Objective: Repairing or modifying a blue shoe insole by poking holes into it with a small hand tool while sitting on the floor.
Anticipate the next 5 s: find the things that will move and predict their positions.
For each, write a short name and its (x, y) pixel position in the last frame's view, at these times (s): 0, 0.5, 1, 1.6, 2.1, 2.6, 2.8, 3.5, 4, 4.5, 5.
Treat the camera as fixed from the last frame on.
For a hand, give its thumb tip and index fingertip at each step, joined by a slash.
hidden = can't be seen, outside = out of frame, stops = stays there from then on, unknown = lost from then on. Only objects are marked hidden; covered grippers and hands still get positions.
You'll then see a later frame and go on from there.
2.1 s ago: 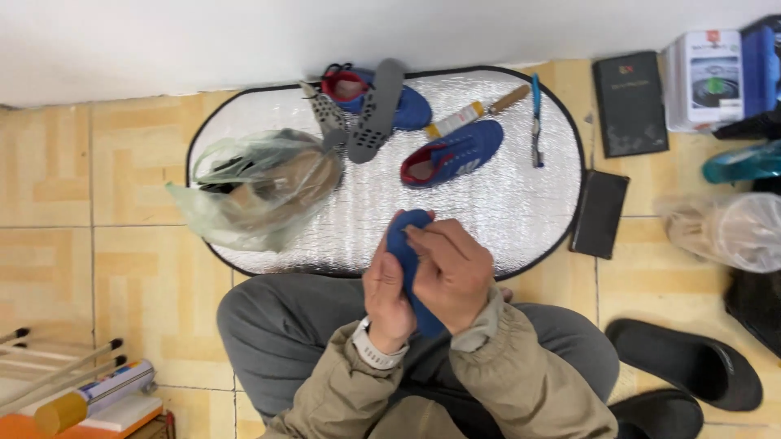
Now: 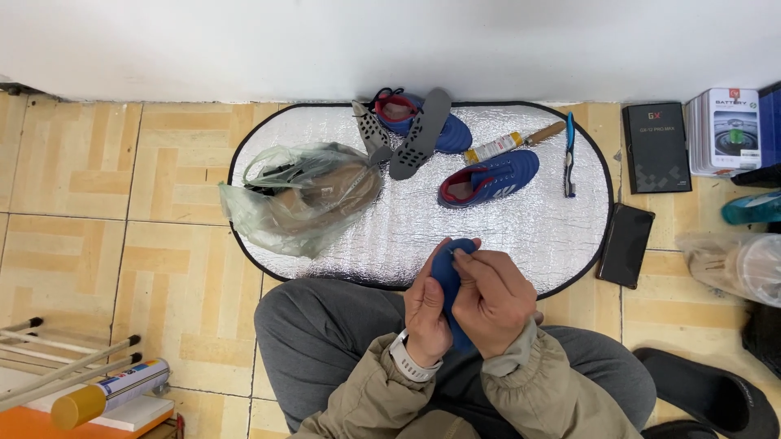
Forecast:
blue shoe insole: (450, 290) (452, 292) (453, 294) (457, 301) (457, 344) (462, 347) (463, 350) (470, 349) (466, 341) stops
small metal awl with wooden handle: (454, 255) (453, 257) (461, 251) (509, 237) (488, 266) (489, 275) (482, 279) (487, 282) (487, 273) (482, 275) (478, 274)
right hand: (468, 249)/(456, 254) (465, 249)/(453, 254) (472, 246)/(460, 252) (510, 243)/(509, 241) (513, 281)/(497, 270) (517, 290)/(498, 279) (497, 302)/(494, 283) (503, 304)/(500, 286) (498, 300)/(498, 277) (495, 299)/(492, 277) (496, 296)/(488, 277)

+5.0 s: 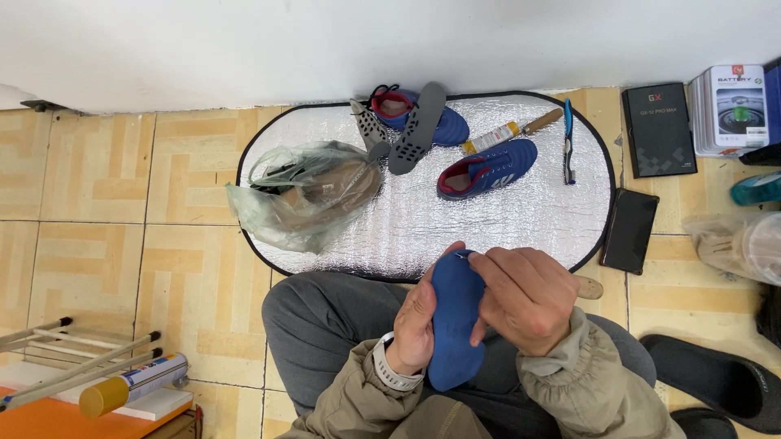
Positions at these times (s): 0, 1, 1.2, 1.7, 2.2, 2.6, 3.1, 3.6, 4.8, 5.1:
blue shoe insole: (456, 318) (453, 318) (454, 316) (462, 329) (464, 326) (467, 332) (465, 328) (459, 327) (439, 311) (428, 309)
small metal awl with wooden handle: (466, 257) (479, 256) (467, 254) (492, 239) (510, 236) hidden hidden hidden (494, 270) (499, 271)
left hand: (427, 286)/(462, 244) (423, 285)/(459, 244) (426, 283)/(461, 243) (431, 290)/(470, 252) (433, 283)/(471, 247) (440, 284)/(492, 270) (438, 282)/(486, 268) (434, 275)/(471, 246) (403, 262)/(448, 246) (384, 265)/(431, 245)
right hand: (485, 278)/(474, 259) (495, 264)/(485, 255) (487, 272)/(474, 255) (504, 251)/(498, 241) (515, 246)/(511, 235) (471, 256)/(473, 261) (476, 263)/(472, 255) (513, 239)/(514, 242) (495, 276)/(499, 278) (500, 281)/(493, 282)

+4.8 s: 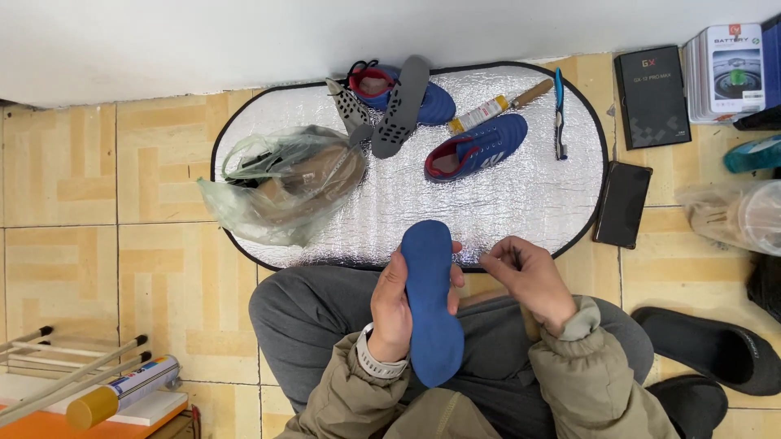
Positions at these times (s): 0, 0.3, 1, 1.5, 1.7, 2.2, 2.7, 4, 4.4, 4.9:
blue shoe insole: (431, 301) (419, 299) (383, 313) (381, 312) (386, 310) (394, 312) (401, 313) stops
small metal awl with wooden handle: (486, 252) (491, 253) (382, 255) (374, 263) (379, 258) (386, 263) (393, 262) (388, 269) (393, 259) (393, 263)
left hand: (390, 252)/(436, 232) (370, 257)/(419, 232) (342, 280)/(381, 232) (347, 282)/(384, 237) (352, 284)/(387, 240) (361, 287)/(394, 243) (370, 290)/(399, 245) stops
right hand: (486, 258)/(491, 260) (492, 262)/(485, 263) (412, 285)/(384, 257) (394, 281)/(375, 263) (397, 277)/(379, 260) (405, 280)/(387, 263) (409, 280)/(394, 266) (406, 286)/(392, 269) (407, 281)/(392, 262) (409, 281)/(395, 263)

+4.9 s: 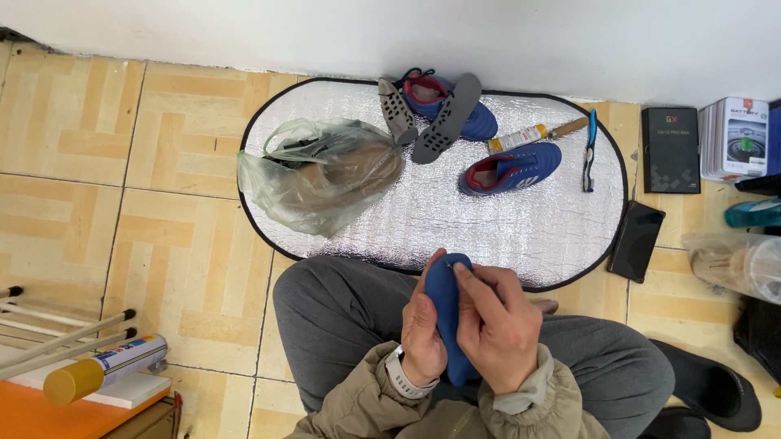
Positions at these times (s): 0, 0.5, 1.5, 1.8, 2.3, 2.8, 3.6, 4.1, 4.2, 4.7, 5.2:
blue shoe insole: (449, 317) (466, 315) (479, 317) (477, 315) (475, 316) (477, 320) (477, 315) (469, 297) (466, 289) (499, 271) (482, 284)
small metal awl with wooden handle: (451, 267) (465, 274) (483, 274) (479, 273) (477, 274) (485, 276) (487, 274) (543, 267) (542, 266) (501, 272) (503, 264)
left hand: (422, 295)/(444, 250) (440, 292)/(465, 251) (461, 295)/(485, 253) (460, 297)/(484, 254) (456, 300)/(481, 254) (451, 302)/(477, 257) (462, 299)/(483, 257) (425, 262)/(454, 217) (420, 256)/(448, 211) (488, 284)/(468, 241) (455, 268)/(472, 255)
right hand: (464, 287)/(456, 267) (482, 302)/(478, 275) (500, 302)/(496, 276) (496, 298)/(489, 276) (491, 301)/(486, 279) (494, 298)/(491, 281) (499, 299)/(493, 278) (544, 283)/(548, 267) (541, 283)/(547, 267) (510, 289)/(508, 274) (512, 272)/(504, 267)

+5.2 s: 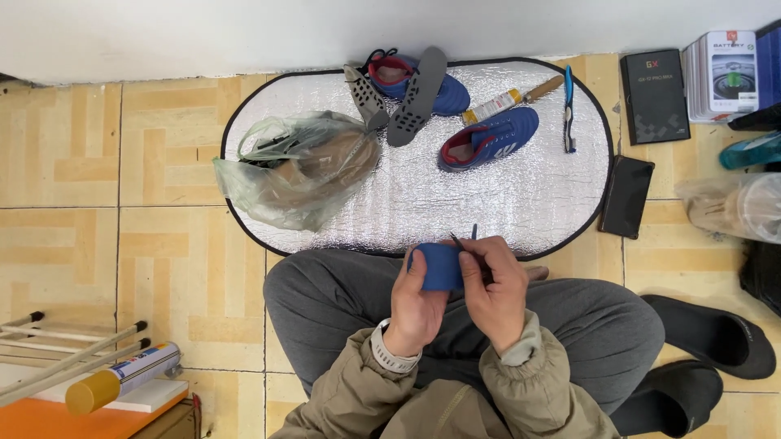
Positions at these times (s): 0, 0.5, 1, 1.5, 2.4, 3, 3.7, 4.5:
blue shoe insole: (444, 265) (489, 229) (496, 228) (493, 233) (481, 230) (485, 230) (489, 229) (480, 227)
small metal awl with wooden handle: (458, 243) (446, 249) (448, 258) (440, 267) (448, 260) (430, 274) (441, 266) (426, 270)
left hand: (418, 253)/(436, 237) (438, 256)/(439, 232) (444, 286)/(447, 246) (441, 291)/(444, 253) (439, 289)/(441, 253) stops
right hand: (467, 249)/(459, 245) (462, 259)/(451, 252) (468, 284)/(454, 258) (464, 291)/(450, 269) (464, 283)/(451, 266) (454, 290)/(442, 273) (460, 286)/(448, 270) (454, 287)/(440, 269)

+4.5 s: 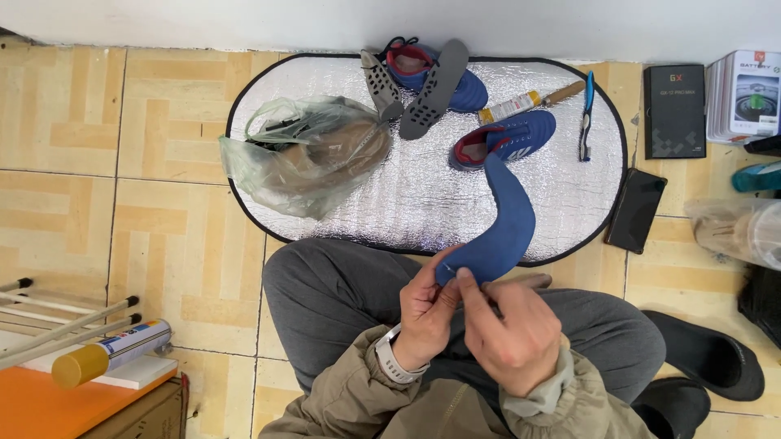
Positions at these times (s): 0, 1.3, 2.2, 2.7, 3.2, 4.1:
blue shoe insole: (511, 230) (515, 228) (546, 278) (577, 407) (547, 386) (496, 101)
small metal awl with wooden handle: (454, 271) (464, 267) (518, 311) outside (497, 403) (483, 98)
left hand: (462, 285)/(462, 250) (466, 284)/(464, 249) (480, 339)/(481, 296) outside/(501, 403) (485, 415)/(499, 367) (465, 129)/(493, 88)
right hand: (481, 291)/(470, 271) (490, 285)/(485, 263) (519, 338)/(518, 321) outside (530, 432)/(516, 417) (504, 131)/(493, 101)

